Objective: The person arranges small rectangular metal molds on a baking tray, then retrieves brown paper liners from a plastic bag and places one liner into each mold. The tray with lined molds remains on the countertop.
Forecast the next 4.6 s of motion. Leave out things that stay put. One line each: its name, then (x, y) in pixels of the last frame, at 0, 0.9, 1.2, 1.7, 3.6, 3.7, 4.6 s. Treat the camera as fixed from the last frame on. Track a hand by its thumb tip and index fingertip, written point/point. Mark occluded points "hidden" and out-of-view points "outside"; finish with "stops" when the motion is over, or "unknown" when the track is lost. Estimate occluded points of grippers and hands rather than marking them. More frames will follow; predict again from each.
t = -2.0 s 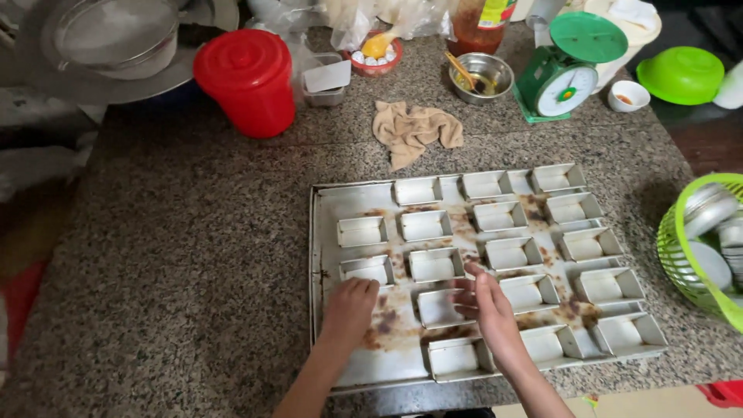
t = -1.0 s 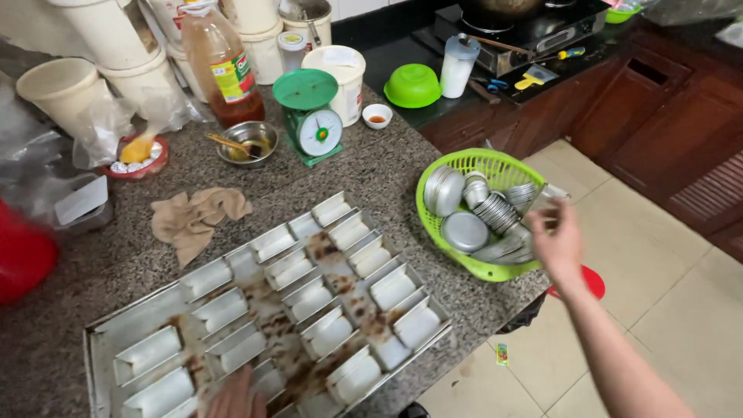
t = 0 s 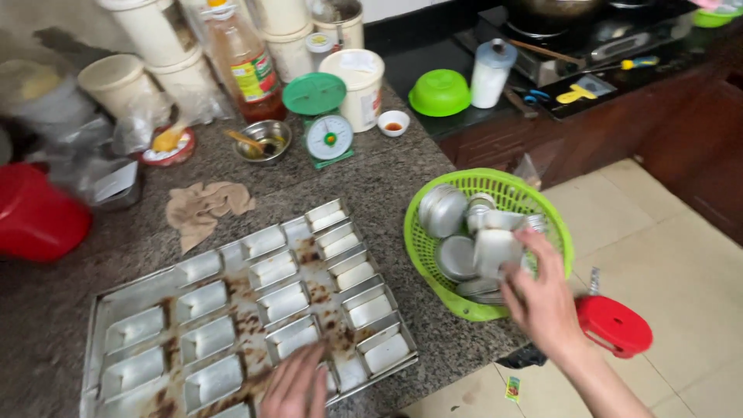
small rectangular metal mold: (497, 252) outside outside outside hidden hidden hidden
left hand: (324, 370)/(324, 343) outside outside outside outside unknown
right hand: (502, 281)/(511, 273) (326, 376)/(321, 320) (336, 387)/(337, 345) (387, 371)/(397, 342) outside unknown

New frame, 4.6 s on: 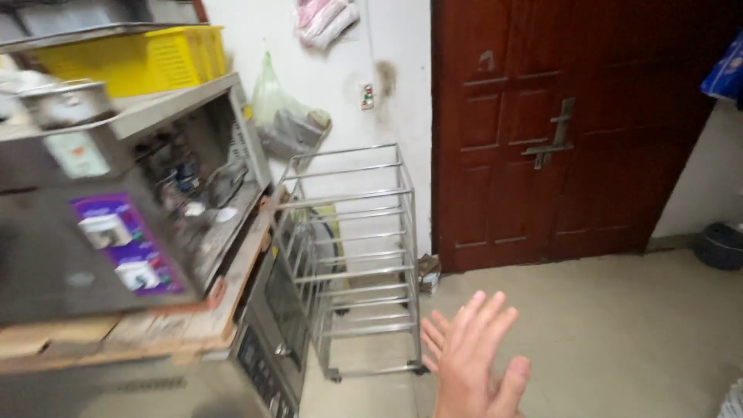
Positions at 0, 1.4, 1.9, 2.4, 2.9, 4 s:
light brown paper liner: hidden (311, 103) (311, 103) (311, 103) (304, 101) (298, 110)
clear plastic sleeve of dark brown liners: hidden hidden hidden (312, 91) (298, 93) (294, 99)
green plastic bag: (284, 120) (305, 95) (290, 108) (282, 101) (276, 104) (268, 105)
left hand: (513, 358)/(509, 309) (327, 82)/(321, 82) (296, 85)/(298, 88) (287, 107)/(286, 107) (270, 99)/(271, 100) (269, 102)/(270, 104)

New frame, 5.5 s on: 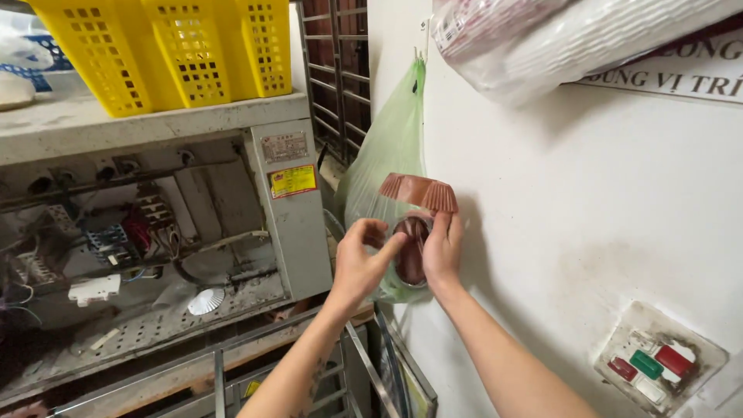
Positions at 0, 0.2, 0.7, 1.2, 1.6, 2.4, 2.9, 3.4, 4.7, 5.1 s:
light brown paper liner: (419, 192) (422, 194) (402, 362) outside outside outside outside hidden hidden hidden
clear plastic sleeve of dark brown liners: (411, 248) (412, 253) (417, 271) (421, 274) (421, 274) (421, 274) (421, 274) (424, 280) (449, 266) (451, 270)
left hand: (397, 233)/(384, 229) (394, 234)/(389, 240) (403, 263)/(396, 237) (297, 393)/(290, 355) outside outside outside (405, 291)/(387, 305) (442, 288)/(429, 297) (444, 289)/(429, 289)
right hand: (443, 208)/(437, 201) (448, 208)/(435, 207) (435, 374)/(449, 407) (360, 387)/(367, 415) outside outside outside (406, 319)/(435, 302) (448, 296)/(445, 304) (451, 295)/(449, 312)

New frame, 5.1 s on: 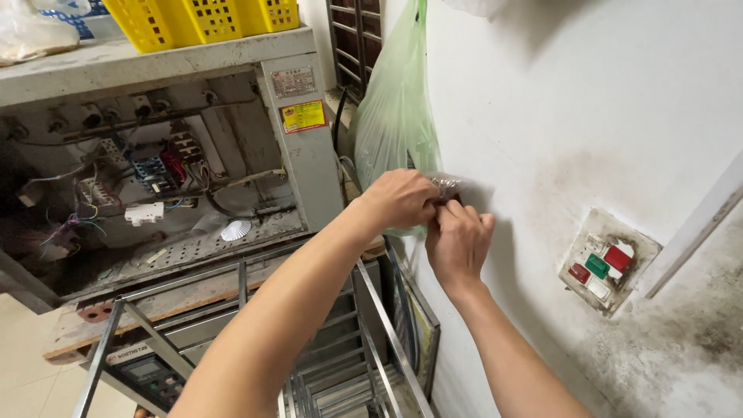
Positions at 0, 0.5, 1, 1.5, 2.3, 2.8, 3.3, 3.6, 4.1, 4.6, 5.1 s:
small stack of dark brown paper liners: hidden hidden hidden hidden hidden hidden (426, 204) (430, 202) (475, 257) (455, 231) (466, 258)
clear plastic sleeve of dark brown liners: (443, 194) (430, 206) (420, 216) (417, 212) (410, 216) (416, 209) (422, 202) (423, 198) (425, 214) (429, 187) (411, 149)
left hand: (431, 207)/(419, 208) (429, 153)/(423, 155) (472, 164)/(464, 172) (450, 141)/(458, 140) (407, 179)/(403, 181) (404, 168)/(401, 172) (412, 170)/(420, 171) (412, 177)/(420, 171) (416, 200)/(417, 178) (428, 213)/(446, 158) (409, 94)/(400, 76)
right hand: (438, 213)/(435, 228) (414, 227)/(420, 234) (437, 196)/(467, 191) (407, 189)/(429, 188) (463, 232)/(453, 239) (447, 243)/(494, 237) (409, 220)/(440, 194) (415, 221)/(447, 190) (461, 244)/(476, 231) (465, 219)/(455, 216) (475, 247)/(464, 236)

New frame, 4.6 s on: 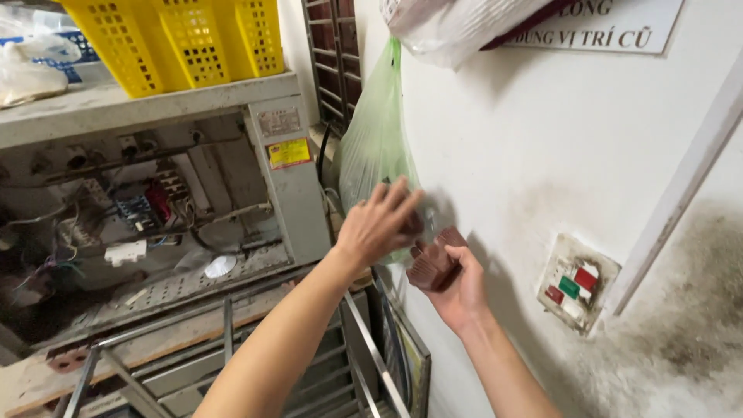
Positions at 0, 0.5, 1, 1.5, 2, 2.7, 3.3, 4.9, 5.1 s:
small stack of dark brown paper liners: (435, 260) (446, 287) (447, 306) (473, 311) (381, 409) outside hidden hidden hidden
clear plastic sleeve of dark brown liners: (409, 218) (391, 183) (403, 200) (405, 211) (405, 211) hidden hidden hidden hidden
green plastic bag: (377, 151) (378, 166) (378, 165) (388, 204) (388, 204) hidden hidden hidden hidden
left hand: (409, 243)/(422, 191) (386, 132)/(377, 115) (412, 184)/(380, 140) (380, 202)/(368, 182) outside unknown
right hand: (443, 248)/(435, 245) (454, 275)/(444, 265) (452, 293)/(444, 283) (483, 303)/(462, 284) (401, 388)/(374, 373) outside unknown

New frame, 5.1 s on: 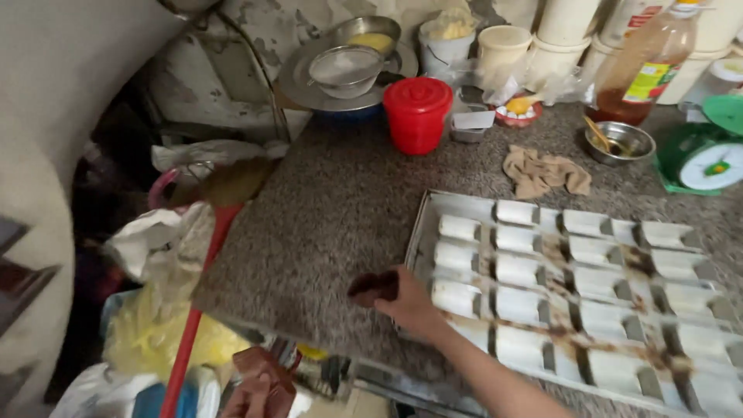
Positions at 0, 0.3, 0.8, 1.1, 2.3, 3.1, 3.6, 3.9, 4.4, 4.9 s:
light brown paper liner: (265, 379) (295, 262) (437, 204) (464, 225) (462, 230) stops
small stack of dark brown paper liners: (374, 288) (349, 264) (342, 267) stops
left hand: (289, 351)/(294, 359) (300, 262)/(299, 268) (436, 217)/(442, 205) (455, 232)/(453, 234) (453, 210)/(443, 219) (452, 220)/(439, 226) (449, 225)/(437, 230) (459, 226)/(446, 233) (451, 225)/(438, 230) (451, 234)/(454, 234)
right hand: (373, 302)/(392, 271) (351, 268)/(360, 250) (507, 227)/(501, 223) (515, 213)/(503, 208) (490, 250)/(486, 252) (492, 252)/(499, 254) (487, 254)/(496, 255) (485, 252)/(495, 255) (483, 239)/(480, 238) (487, 249)/(473, 245)

